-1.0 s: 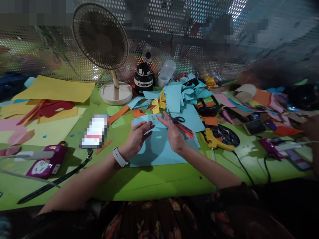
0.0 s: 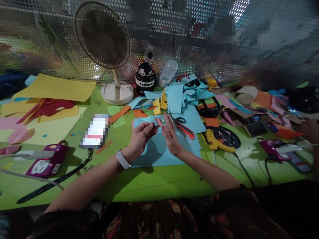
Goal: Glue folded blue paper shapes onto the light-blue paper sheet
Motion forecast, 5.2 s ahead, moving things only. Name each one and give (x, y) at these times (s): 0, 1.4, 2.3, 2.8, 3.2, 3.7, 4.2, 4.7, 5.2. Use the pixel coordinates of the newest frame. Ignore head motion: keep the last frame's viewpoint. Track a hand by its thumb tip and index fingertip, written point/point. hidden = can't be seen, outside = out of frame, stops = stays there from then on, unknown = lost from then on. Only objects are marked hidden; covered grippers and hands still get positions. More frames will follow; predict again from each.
folded light-blue paper shape with orange dots: (149, 122) (154, 119) (154, 119) (152, 120) (146, 113) (149, 116) (150, 116) stops
left hand: (156, 124)/(153, 125) (152, 123)/(147, 125) (150, 123)/(146, 123) (149, 122)/(145, 123) (143, 117)/(138, 118) (146, 119)/(142, 119) (146, 120)/(142, 120) (147, 120)/(143, 120) (150, 122)/(146, 123)
right hand: (162, 129)/(155, 119) (211, 120)/(207, 112) (212, 140)/(211, 133) (193, 135)/(193, 120) (211, 134)/(210, 125) (206, 141)/(213, 130) (205, 139)/(210, 130) (207, 139)/(208, 132) (198, 131)/(201, 117)

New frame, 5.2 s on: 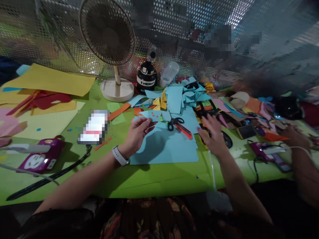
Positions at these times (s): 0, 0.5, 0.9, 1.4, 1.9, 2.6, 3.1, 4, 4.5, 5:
folded light-blue paper shape with orange dots: (153, 116) (153, 119) (153, 120) (152, 121) (152, 121) (152, 121) (154, 122) (158, 123) stops
left hand: (152, 120)/(148, 121) (156, 123)/(152, 124) (156, 124)/(152, 125) (155, 124)/(152, 125) (156, 124)/(150, 126) (157, 125)/(149, 126) (158, 125)/(150, 125) (161, 132)/(155, 124) (162, 131)/(156, 126) (159, 127)/(155, 123)
right hand: (197, 130)/(200, 117) (156, 139)/(161, 114) (155, 140)/(159, 117) (154, 140)/(157, 118) (153, 141)/(156, 119) (153, 141)/(155, 120) (158, 134)/(160, 116) (165, 128)/(164, 115) (163, 130)/(163, 117) (165, 129)/(163, 117)

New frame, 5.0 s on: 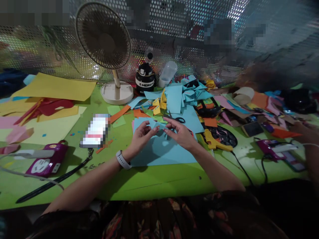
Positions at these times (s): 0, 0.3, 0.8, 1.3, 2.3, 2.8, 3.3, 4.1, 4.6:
folded light-blue paper shape with orange dots: (157, 125) (156, 126) (156, 127) (157, 126) (154, 122) (155, 122) (154, 122) (150, 124) (152, 123)
yellow hot glue gun: (213, 141) (213, 141) (213, 141) (213, 141) (212, 140) (214, 140) (227, 128) (169, 133) (169, 134)
left hand: (158, 129)/(154, 124) (158, 129)/(155, 124) (153, 125)/(151, 123) (156, 126)/(150, 122) (147, 118)/(143, 120) (148, 119)/(145, 121) (147, 120)/(146, 123) (146, 125)/(146, 127) (147, 126)/(146, 127)
right hand: (164, 130)/(162, 118) (162, 132)/(160, 119) (163, 131)/(160, 118) (163, 131)/(161, 118) (218, 143)/(218, 131) (221, 146)/(219, 137) (214, 139)/(204, 133) (164, 141)/(163, 141) (165, 142)/(161, 139)

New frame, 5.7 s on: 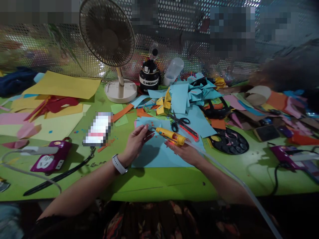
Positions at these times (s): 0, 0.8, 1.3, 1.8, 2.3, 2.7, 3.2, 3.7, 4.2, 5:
folded light-blue paper shape with orange dots: (153, 123) (154, 124) (153, 124) (153, 124) (153, 125) (152, 125) (151, 123) (145, 118) (144, 118) (147, 124)
yellow hot glue gun: (172, 136) (171, 137) (171, 137) (171, 138) (190, 135) (231, 141) (223, 142) (222, 145) stops
left hand: (149, 127)/(148, 128) (150, 127)/(149, 129) (149, 127)/(149, 128) (150, 127)/(149, 129) (148, 126)/(148, 127) (147, 125)/(145, 125) (145, 123)/(143, 123) (141, 120)/(139, 119) (139, 119)/(138, 119) (147, 126)/(146, 127)
right hand: (166, 142)/(164, 141) (165, 143)/(164, 139) (165, 144)/(164, 140) (165, 145)/(167, 143) (183, 139)/(182, 135) (225, 144)/(231, 139) (216, 143)/(223, 136) unknown

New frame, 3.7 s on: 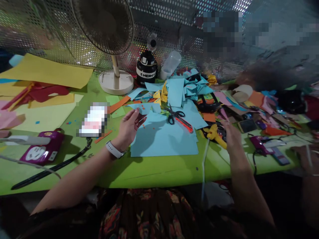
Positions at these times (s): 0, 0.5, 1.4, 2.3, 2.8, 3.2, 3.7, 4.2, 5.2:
folded light-blue paper shape with orange dots: (145, 109) (143, 109) (146, 115) (146, 115) (147, 115) (147, 115) (147, 115) (148, 116) (150, 116)
left hand: (140, 110)/(138, 110) (138, 109)/(137, 110) (146, 116)/(145, 117) (147, 117)/(146, 117) (147, 117)/(146, 118) (147, 117)/(147, 118) (148, 118)/(147, 119) (149, 118)/(147, 120) (150, 120)/(145, 120)

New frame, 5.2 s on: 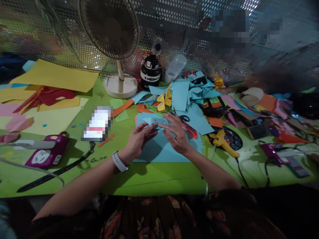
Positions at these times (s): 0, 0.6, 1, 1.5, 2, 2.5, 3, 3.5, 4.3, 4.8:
folded light-blue paper shape with orange dots: (154, 121) (154, 122) (158, 124) (159, 126) (157, 125) (159, 126) (160, 125) (155, 124) (157, 126) (157, 126)
left hand: (153, 126)/(149, 125) (154, 128)/(147, 126) (159, 132)/(151, 129) (159, 134)/(153, 126) (160, 130)/(155, 124) (156, 126)/(151, 125) (146, 116)/(152, 120) (161, 131)/(158, 126) (152, 127)/(148, 130) (153, 129)/(149, 133)
right hand: (164, 132)/(157, 126) (163, 132)/(156, 126) (164, 127)/(162, 120) (163, 126)/(163, 129) (165, 125)/(163, 125) (166, 130)/(166, 131) (171, 128)/(169, 128) (167, 126)/(165, 126) (168, 127)/(167, 128) (168, 127)/(167, 128)

